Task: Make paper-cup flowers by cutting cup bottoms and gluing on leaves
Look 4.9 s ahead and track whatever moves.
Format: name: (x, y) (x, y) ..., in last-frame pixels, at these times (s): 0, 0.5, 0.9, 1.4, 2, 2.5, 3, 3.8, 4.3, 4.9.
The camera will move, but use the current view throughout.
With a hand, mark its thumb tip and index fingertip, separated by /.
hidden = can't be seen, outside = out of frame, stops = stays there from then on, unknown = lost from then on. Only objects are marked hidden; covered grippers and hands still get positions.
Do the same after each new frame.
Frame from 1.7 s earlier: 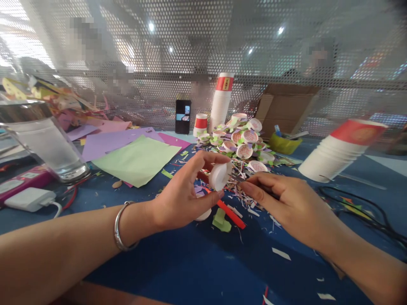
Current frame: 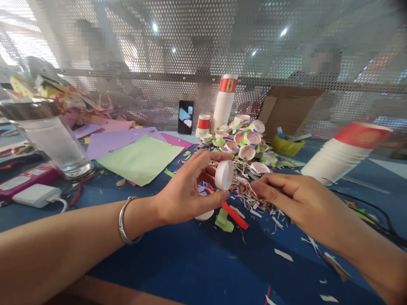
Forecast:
white rimmed paper cup bottom: (225, 175) (227, 179) (230, 181) (228, 181) (229, 182) (230, 184) (226, 182) (231, 186) (230, 194) (224, 200)
left hand: (231, 196)/(232, 161) (233, 202)/(235, 166) (231, 206)/(241, 167) (232, 203)/(238, 169) (238, 205)/(237, 168) (238, 207)/(239, 169) (230, 204)/(235, 170) (247, 200)/(237, 176) (238, 189)/(235, 184) (234, 203)/(229, 188)
right hand: (249, 183)/(262, 204) (246, 185)/(258, 203) (246, 187)/(254, 204) (244, 189)/(253, 206) (245, 189)/(259, 208) (244, 191)/(252, 207) (245, 189)/(262, 208) (236, 193)/(239, 193) (232, 203)/(238, 202) (229, 208)/(240, 210)

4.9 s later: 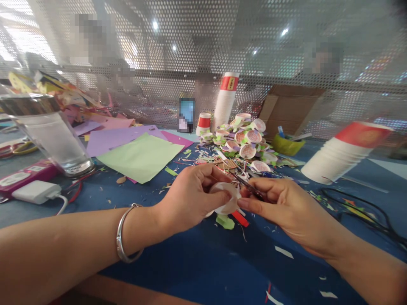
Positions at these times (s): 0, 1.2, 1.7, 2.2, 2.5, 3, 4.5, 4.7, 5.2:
small scissors: (250, 186) (254, 184) (257, 182) (258, 181) (256, 182) (257, 181) (255, 181) (254, 182) (252, 183)
left hand: (236, 201)/(231, 186) (249, 196)/(235, 188) (249, 193)/(240, 186) (250, 195)/(238, 187) (252, 195)/(239, 188) (264, 200)/(240, 191) (262, 190)/(238, 188) (254, 191)/(235, 190) (247, 191)/(234, 192)
right hand: (231, 205)/(241, 208) (239, 208)/(241, 205) (244, 201)/(238, 199) (243, 202)/(231, 188) (241, 210)/(230, 190) (243, 206)/(240, 196) (238, 200)/(240, 196) (237, 202)/(239, 198) (236, 203)/(240, 201)

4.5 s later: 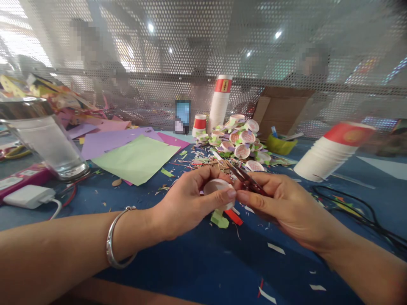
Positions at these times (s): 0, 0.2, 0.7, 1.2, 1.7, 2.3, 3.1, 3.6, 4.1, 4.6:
white rimmed paper cup bottom: (219, 193) (219, 193) (218, 194) (217, 194) (220, 198) (226, 196) (223, 185) (226, 189) (227, 192) (224, 193)
left hand: (251, 188)/(230, 187) (245, 189)/(228, 189) (238, 190)/(227, 191) (244, 189)/(226, 193) (247, 187)/(225, 192) (232, 180)/(225, 187) (216, 170)/(211, 174) (223, 176)/(216, 178) (225, 179)/(216, 181) (224, 175)/(216, 182)
right hand: (230, 199)/(232, 195) (229, 200)/(231, 197) (228, 202)/(232, 199) (226, 204)/(233, 204) (227, 204)/(233, 203) (237, 190)/(237, 195) (242, 177)/(238, 189) (238, 185)/(244, 199) (241, 189)/(253, 204) (237, 188)/(252, 204)

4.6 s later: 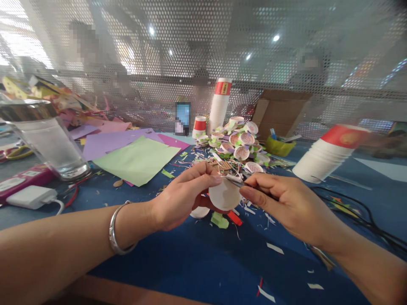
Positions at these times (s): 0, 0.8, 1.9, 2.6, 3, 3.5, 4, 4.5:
left hand: (224, 176)/(217, 183) (223, 171)/(227, 182) (235, 188)/(215, 186) (238, 189)/(214, 189) (234, 186)/(218, 178) (238, 189)/(217, 186) (237, 187)/(219, 177) (237, 192)/(219, 184)
right hand: (237, 189)/(251, 205) (234, 187)/(244, 201) (237, 185)/(245, 201) (242, 188)/(252, 204) (239, 185)/(245, 201) (240, 189)/(240, 198) (241, 190)/(239, 195) (243, 193)/(241, 199)

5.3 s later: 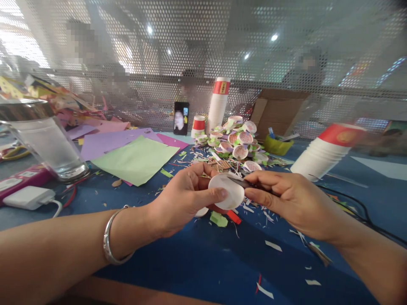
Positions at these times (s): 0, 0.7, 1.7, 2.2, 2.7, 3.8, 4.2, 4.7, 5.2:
white rimmed paper cup bottom: (227, 191) (227, 196) (219, 187) (213, 191) (216, 179) (223, 187) (225, 185) (225, 184) (231, 177)
small scissors: (242, 181) (241, 185) (239, 183) (243, 176) (240, 173) (239, 177) (240, 175) (242, 169) (248, 162)
left hand: (237, 189)/(219, 180) (237, 195)/(218, 187) (226, 177)/(217, 184) (226, 185)/(217, 189) (238, 180)/(224, 172) (247, 211)/(232, 180) (251, 202)/(234, 181) (243, 191)/(232, 170) (207, 174)/(205, 171)
right hand: (240, 193)/(242, 197) (240, 195)/(239, 199) (235, 188)/(239, 197) (238, 181)/(239, 192) (237, 174)/(237, 186) (227, 181)/(226, 185) (231, 181)/(228, 184) (235, 171)/(233, 184) (242, 167)/(241, 176)

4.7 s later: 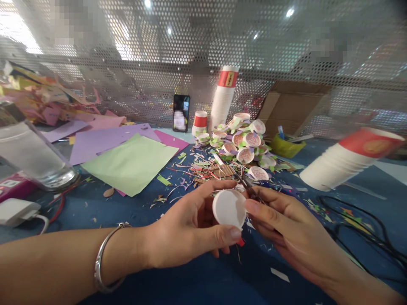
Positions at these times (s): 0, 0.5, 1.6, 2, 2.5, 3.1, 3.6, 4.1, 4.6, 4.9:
white rimmed paper cup bottom: (229, 210) (236, 199) (228, 214) (225, 229) (219, 197) (220, 189) (238, 206) (226, 211) stops
small scissors: (250, 191) (258, 183) (248, 196) (248, 210) (246, 200) (251, 194) (256, 187) (250, 197) (251, 200) (253, 205)
flat white paper disc: (212, 237) (212, 237) (211, 240) (217, 260) (224, 225) (234, 216) (212, 198) (221, 210) (225, 216) (228, 218)
left hand: (252, 234)/(238, 189) (208, 191)/(205, 185) (211, 230)/(220, 222) (234, 262)/(233, 243) (233, 203)/(231, 201) (219, 192)/(212, 183) (225, 218)/(226, 184) (238, 222)/(237, 193) (238, 208)/(239, 199) (229, 208)/(237, 200)
right hand: (242, 196)/(238, 207) (250, 191)/(248, 197) (234, 206)/(237, 207) (229, 219)/(235, 220) (230, 212)/(228, 205) (239, 203)/(240, 204) (244, 196)/(243, 199) (232, 204)/(236, 200) (236, 204)/(240, 205) (237, 206)/(241, 207)

